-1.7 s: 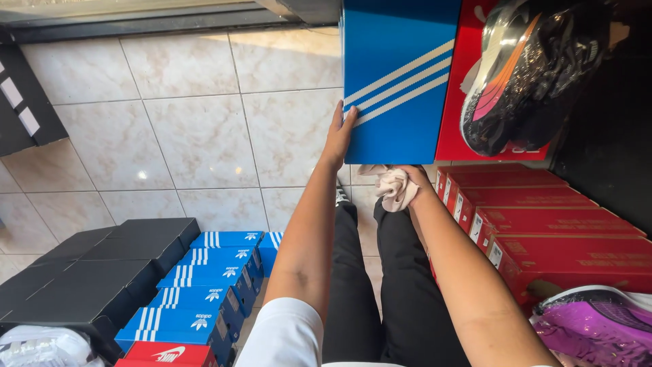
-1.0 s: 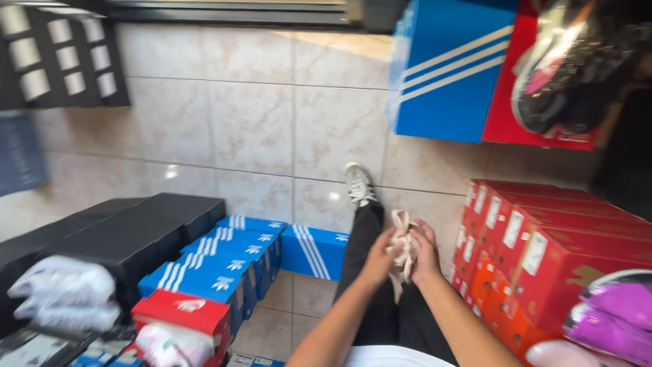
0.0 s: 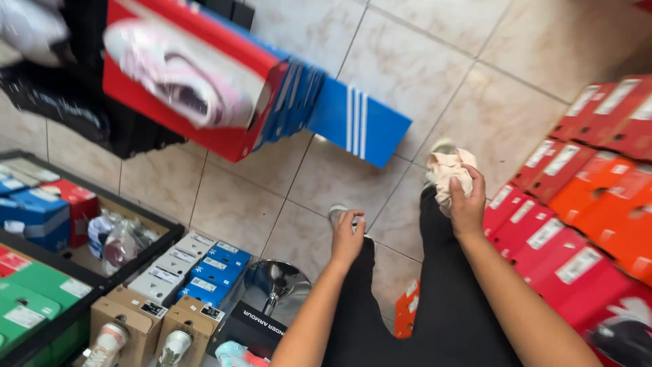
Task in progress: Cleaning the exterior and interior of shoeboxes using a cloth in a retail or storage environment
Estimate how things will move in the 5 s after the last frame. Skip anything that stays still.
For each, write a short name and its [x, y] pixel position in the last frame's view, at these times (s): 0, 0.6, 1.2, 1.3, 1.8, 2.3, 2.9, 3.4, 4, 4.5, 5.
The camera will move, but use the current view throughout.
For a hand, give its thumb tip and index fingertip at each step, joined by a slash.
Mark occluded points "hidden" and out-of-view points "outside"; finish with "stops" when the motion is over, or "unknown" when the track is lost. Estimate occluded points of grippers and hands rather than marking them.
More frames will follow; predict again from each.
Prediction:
beige cleaning cloth: [449, 173] [386, 150] [400, 139] [374, 130] [355, 118] [366, 114] [373, 108] [408, 124] [387, 118] [421, 129] [438, 152]
blue Adidas shoebox: [358, 122] [360, 138] [385, 148] [388, 146] [389, 150] [386, 150] [383, 146] [384, 147] [389, 150] stops
left hand: [364, 219]/[365, 215] [361, 156]/[352, 132] [348, 134]/[348, 133] [348, 134]/[349, 133] [346, 134]/[347, 134] [345, 135]/[347, 134] [345, 130]/[348, 130] [345, 128]/[347, 128] [348, 131]/[351, 127] [353, 133]/[354, 129] [354, 132]/[352, 129]
right hand: [454, 180]/[468, 168] [383, 166]/[385, 152] [390, 156]/[390, 141] [371, 150]/[372, 136] [351, 133]/[352, 123] [359, 120]/[364, 111] [371, 118]/[373, 114] [400, 139]/[404, 124] [380, 141]/[379, 125] [398, 149]/[406, 132] [427, 155]/[444, 150]

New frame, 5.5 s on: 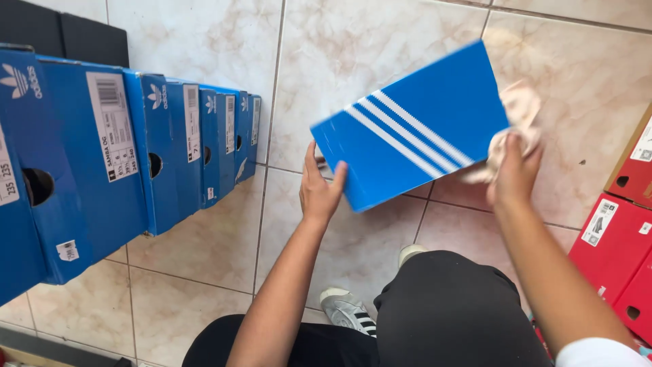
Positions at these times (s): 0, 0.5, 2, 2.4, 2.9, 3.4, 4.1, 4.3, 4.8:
beige cleaning cloth: [514, 127] [441, 179] [509, 158] [602, 122] [524, 141] [477, 143] [513, 108] [505, 192] [504, 183]
blue Adidas shoebox: [410, 126] [424, 118] [437, 115] [468, 120] [437, 130] [422, 163] [409, 173] [411, 169] [405, 165]
left hand: [342, 165]/[312, 142] [387, 133]/[363, 120] [394, 131]/[381, 130] [569, 184]/[567, 114] [537, 184]/[532, 149] [476, 176]/[477, 161] [518, 135]/[527, 117] [490, 225]/[499, 215] [494, 222]/[507, 210]
right hand: [515, 135]/[527, 128] [442, 165]/[454, 152] [530, 178]/[494, 140] [574, 187]/[588, 124] [530, 193]/[546, 153] [518, 213]/[542, 153] [510, 215]/[524, 157] [510, 216]/[524, 162] [517, 219]/[527, 155]

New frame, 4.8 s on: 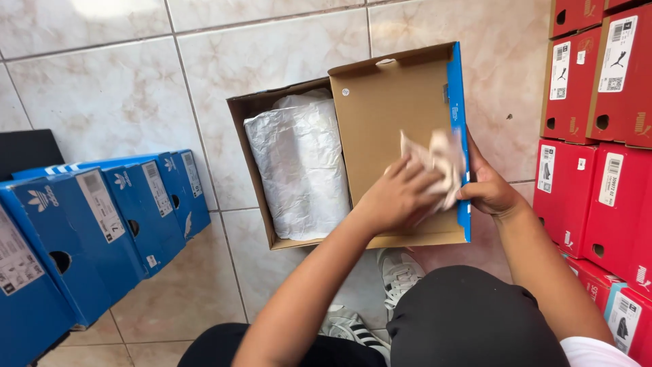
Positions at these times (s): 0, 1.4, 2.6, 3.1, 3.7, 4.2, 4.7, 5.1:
beige cleaning cloth: [438, 166] [354, 229] [255, 231] outside hidden hidden hidden hidden
blue Adidas shoebox: [341, 158] [345, 149] [317, 144] [364, 263] hidden hidden hidden hidden
left hand: [432, 209]/[443, 195] [336, 249]/[352, 238] [252, 185]/[248, 171] outside/[199, 310] unknown
right hand: [460, 200]/[465, 129] [469, 176]/[478, 87] [387, 173]/[414, 124] outside/[588, 249] unknown

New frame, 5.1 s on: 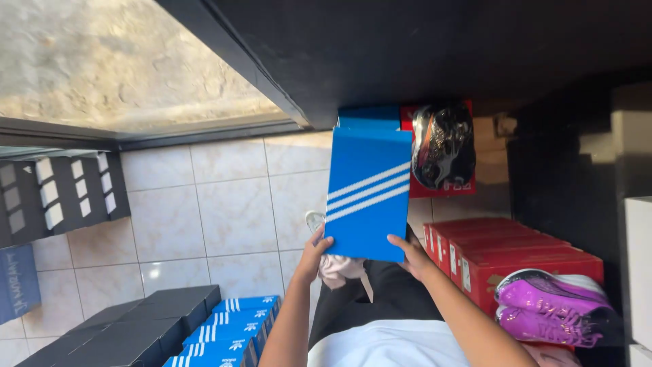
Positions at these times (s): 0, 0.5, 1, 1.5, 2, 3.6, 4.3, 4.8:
beige cleaning cloth: [342, 271] [350, 228] [359, 230] [344, 252] [299, 339] outside outside outside
blue Adidas shoebox: [368, 194] [382, 163] [385, 160] [361, 159] [361, 159] [361, 159] hidden hidden
left hand: [337, 235]/[329, 220] [356, 199]/[346, 188] [359, 198]/[349, 189] [323, 222]/[329, 227] outside/[282, 337] outside outside outside
right hand: [382, 233]/[394, 222] [402, 204]/[408, 197] [414, 191]/[409, 194] [368, 232]/[353, 233] [300, 329]/[293, 306] unknown

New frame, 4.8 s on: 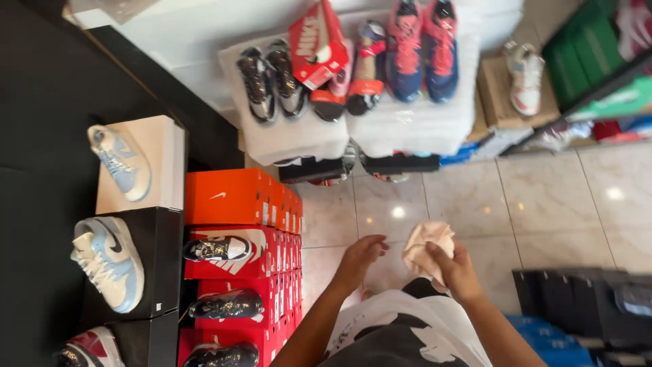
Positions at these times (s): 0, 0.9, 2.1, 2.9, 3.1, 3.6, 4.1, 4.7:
beige cleaning cloth: [428, 250] [368, 92] [555, 262] outside [533, 351] outside outside outside
red Nike shoebox: [318, 45] [314, 73] outside outside outside outside outside outside
left hand: [379, 245]/[387, 238] [309, 115]/[306, 121] [492, 290]/[493, 240] [474, 354]/[490, 324] [474, 346]/[494, 322] [509, 326]/[521, 304] [565, 352]/[581, 340] outside/[596, 366]
right hand: [431, 243]/[428, 244] [367, 86]/[366, 97] [552, 275]/[582, 253] outside/[620, 359] outside/[522, 345] outside outside outside

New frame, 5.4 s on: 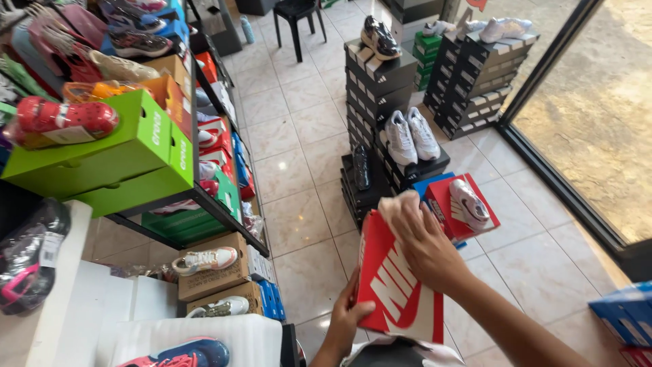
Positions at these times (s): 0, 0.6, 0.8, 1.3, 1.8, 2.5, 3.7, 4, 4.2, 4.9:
beige cleaning cloth: [401, 208] [399, 287] [401, 286] [377, 232] [353, 223] [390, 267] outside outside outside outside
red Nike shoebox: [401, 277] [400, 256] [410, 253] [403, 274] [404, 273] [420, 279] outside outside outside outside
left hand: [369, 299]/[356, 263] [366, 282]/[367, 256] [378, 291]/[361, 254] [389, 248]/[383, 216] [341, 237]/[355, 222] [394, 284]/[390, 252] outside outside outside outside
right hand: [408, 246]/[381, 217] [432, 267]/[438, 244] [427, 273]/[431, 255] [427, 284]/[435, 257] [431, 287]/[437, 260] [441, 295]/[447, 269] outside outside outside outside

